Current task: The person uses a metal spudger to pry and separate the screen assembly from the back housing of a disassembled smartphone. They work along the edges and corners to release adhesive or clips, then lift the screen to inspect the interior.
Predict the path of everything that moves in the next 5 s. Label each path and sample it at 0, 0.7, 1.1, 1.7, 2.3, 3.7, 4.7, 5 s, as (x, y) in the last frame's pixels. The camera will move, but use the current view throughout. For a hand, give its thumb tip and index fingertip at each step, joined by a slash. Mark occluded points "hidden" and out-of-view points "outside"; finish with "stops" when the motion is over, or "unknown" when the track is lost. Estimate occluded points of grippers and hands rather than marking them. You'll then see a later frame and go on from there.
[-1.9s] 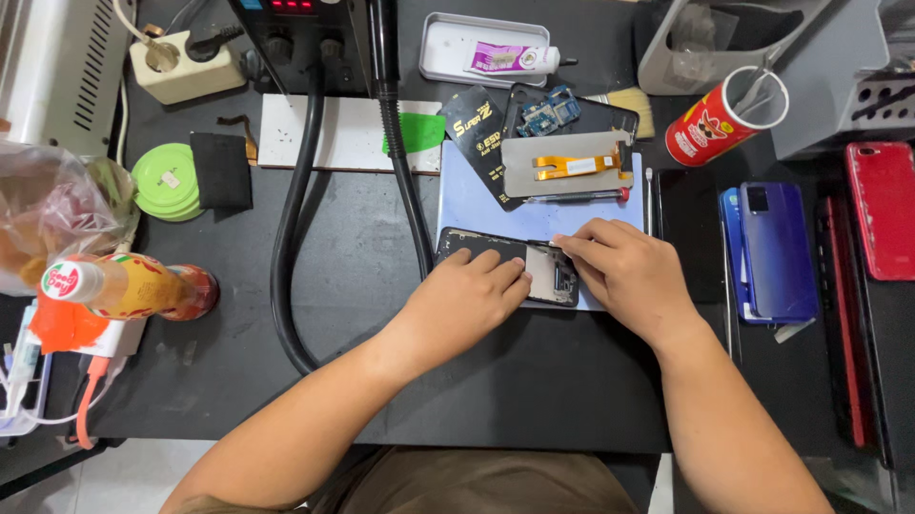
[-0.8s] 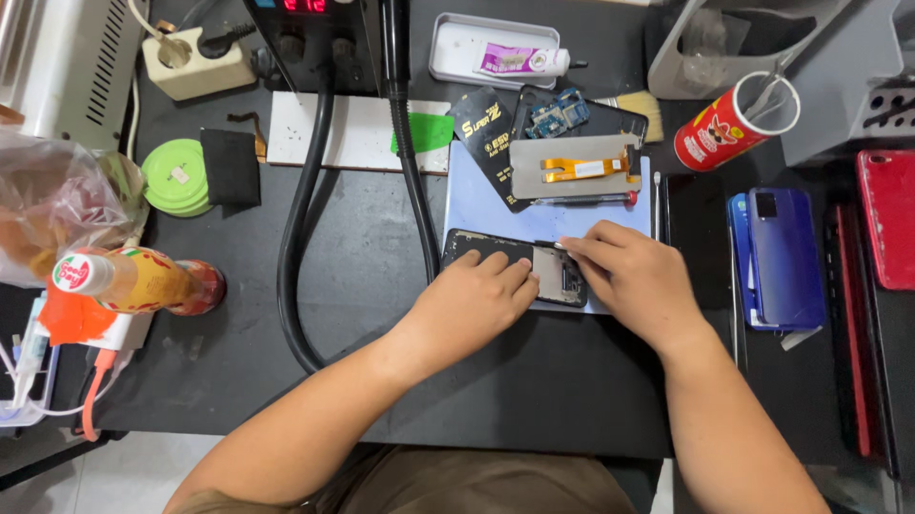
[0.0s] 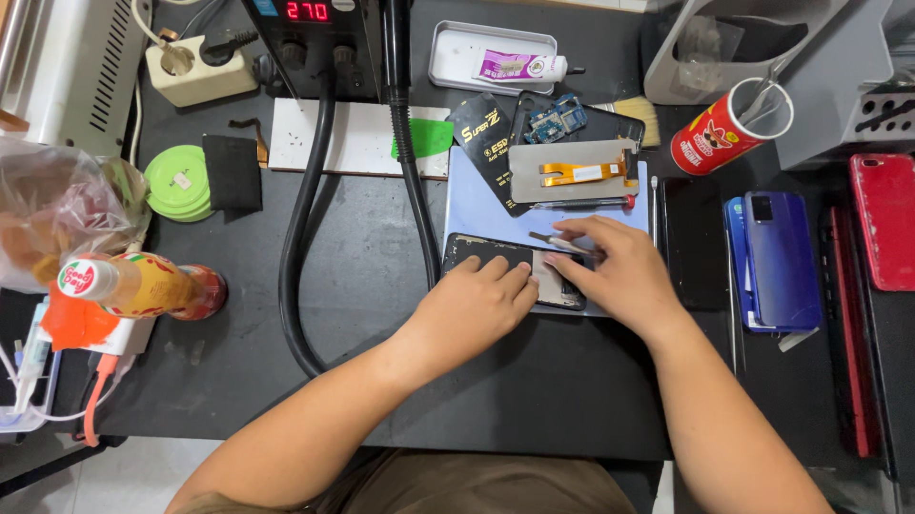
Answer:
thin metal spudger: (568, 246) (553, 245) (550, 249) (549, 251) (558, 235) (575, 232) (575, 230) (582, 236)
right hand: (552, 263)/(557, 226) (551, 251)/(555, 237) (545, 256)/(550, 239) (552, 257)/(557, 243) (548, 250)/(556, 221) (553, 258)/(567, 243) stops

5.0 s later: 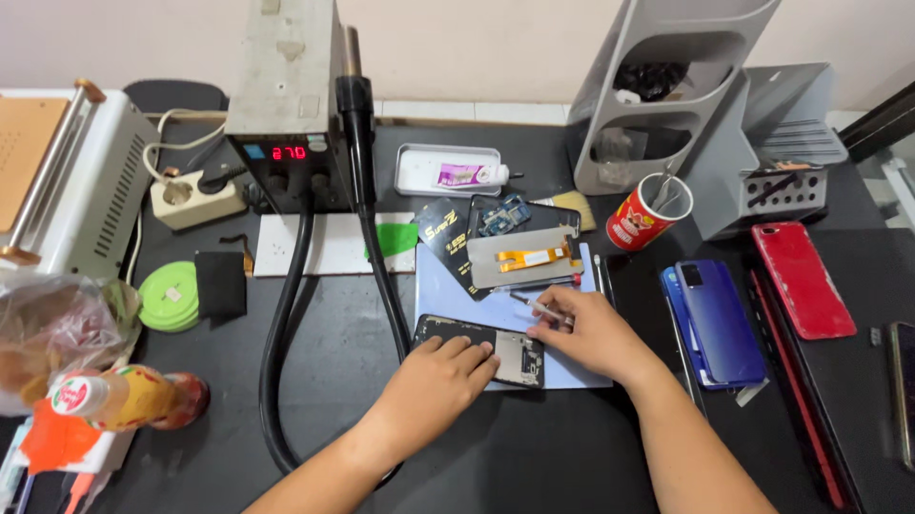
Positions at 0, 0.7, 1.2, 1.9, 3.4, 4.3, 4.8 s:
thin metal spudger: (545, 310) (545, 310) (545, 306) (541, 309) (524, 325) (545, 321) (545, 329)

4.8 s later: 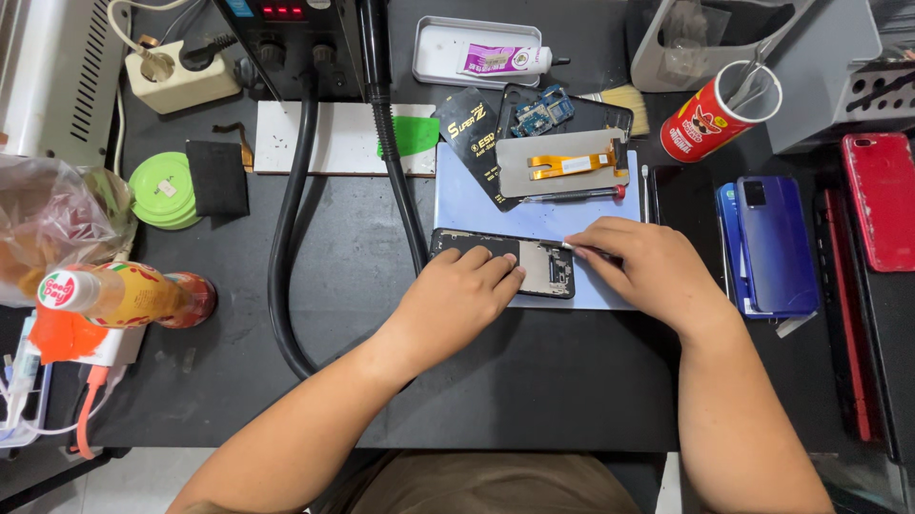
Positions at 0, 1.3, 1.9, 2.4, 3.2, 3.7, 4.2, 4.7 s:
right hand: (581, 254)/(574, 243) (588, 251)/(583, 241) (588, 251)/(583, 243) (578, 255)/(576, 248) (576, 257)/(570, 245) (575, 257)/(568, 245) (571, 258)/(567, 247) (560, 259)/(557, 247)

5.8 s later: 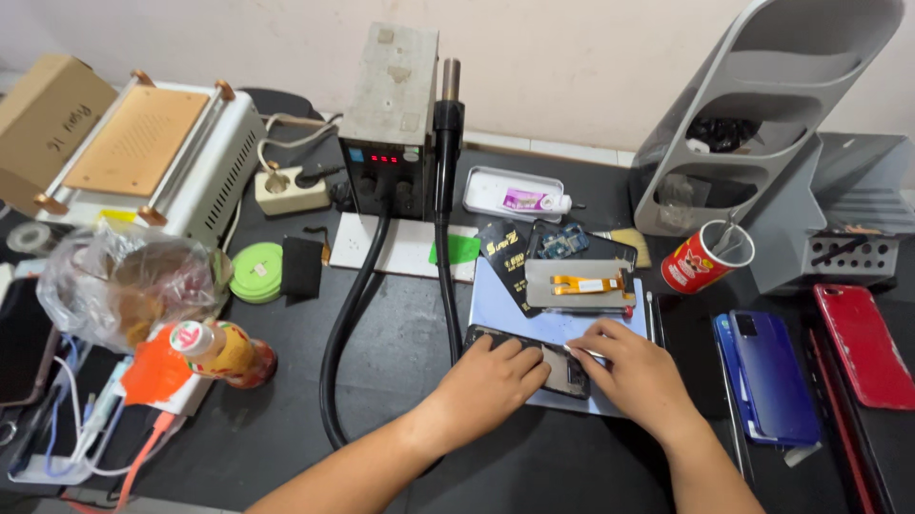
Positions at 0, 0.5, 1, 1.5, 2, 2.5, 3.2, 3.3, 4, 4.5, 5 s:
thin metal spudger: (582, 351) (593, 357) (581, 353) (578, 351) (606, 353) (606, 349) (578, 340) (579, 339) (591, 341) stops
right hand: (576, 354)/(573, 346) (586, 358)/(583, 353) (576, 356)/(576, 349) (573, 355)/(574, 348) (599, 355)/(599, 351) (599, 354)/(600, 349) (568, 346)/(575, 343) (569, 346)/(578, 342) (584, 348)/(593, 345) stops

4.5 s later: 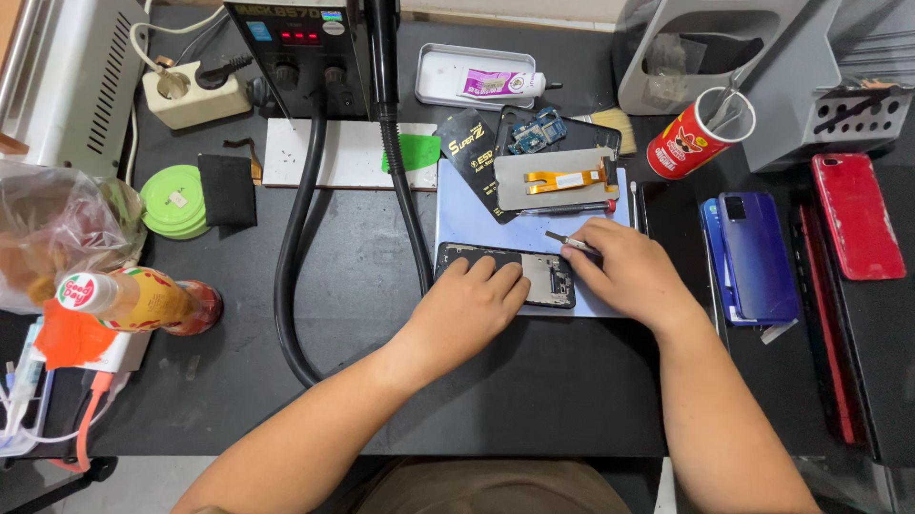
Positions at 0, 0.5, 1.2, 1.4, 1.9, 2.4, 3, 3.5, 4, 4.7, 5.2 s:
right hand: (567, 255)/(577, 253) (565, 258)/(572, 255) (565, 258)/(575, 254) (565, 253)/(574, 250) (591, 254)/(596, 247) (587, 256)/(595, 251) (582, 260)/(591, 258) (575, 253)/(582, 248) (588, 253)/(596, 250) (578, 264)/(585, 262) (579, 264)/(588, 261)

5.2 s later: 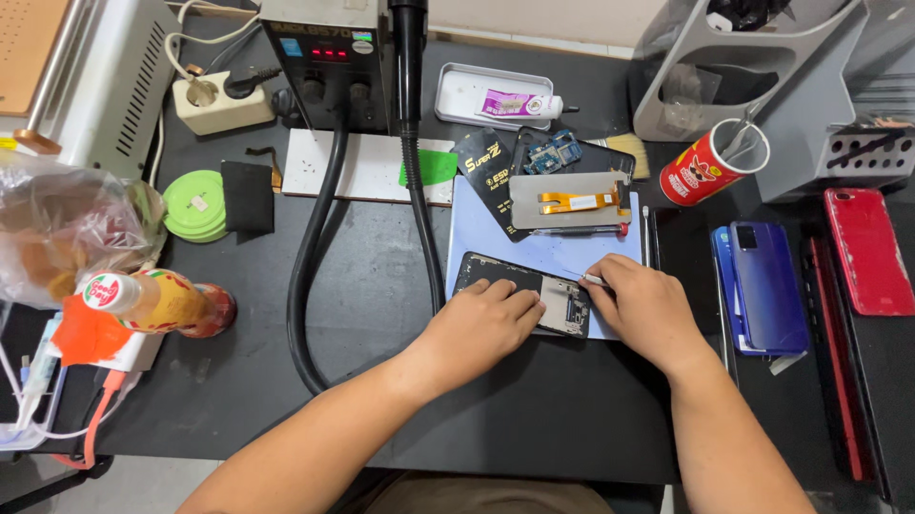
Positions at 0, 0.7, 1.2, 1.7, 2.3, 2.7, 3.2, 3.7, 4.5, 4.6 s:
thin metal spudger: (592, 278) (588, 275) (589, 272) (599, 270) (626, 263) (605, 267) (570, 281) stops
right hand: (587, 284)/(596, 282) (581, 279)/(589, 279) (585, 279)/(594, 277) (588, 275)/(593, 270) (607, 252)/(623, 267) (584, 269)/(597, 251) (565, 287)/(565, 277) (571, 286)/(571, 277) (564, 284)/(565, 275) (566, 289)/(561, 274)

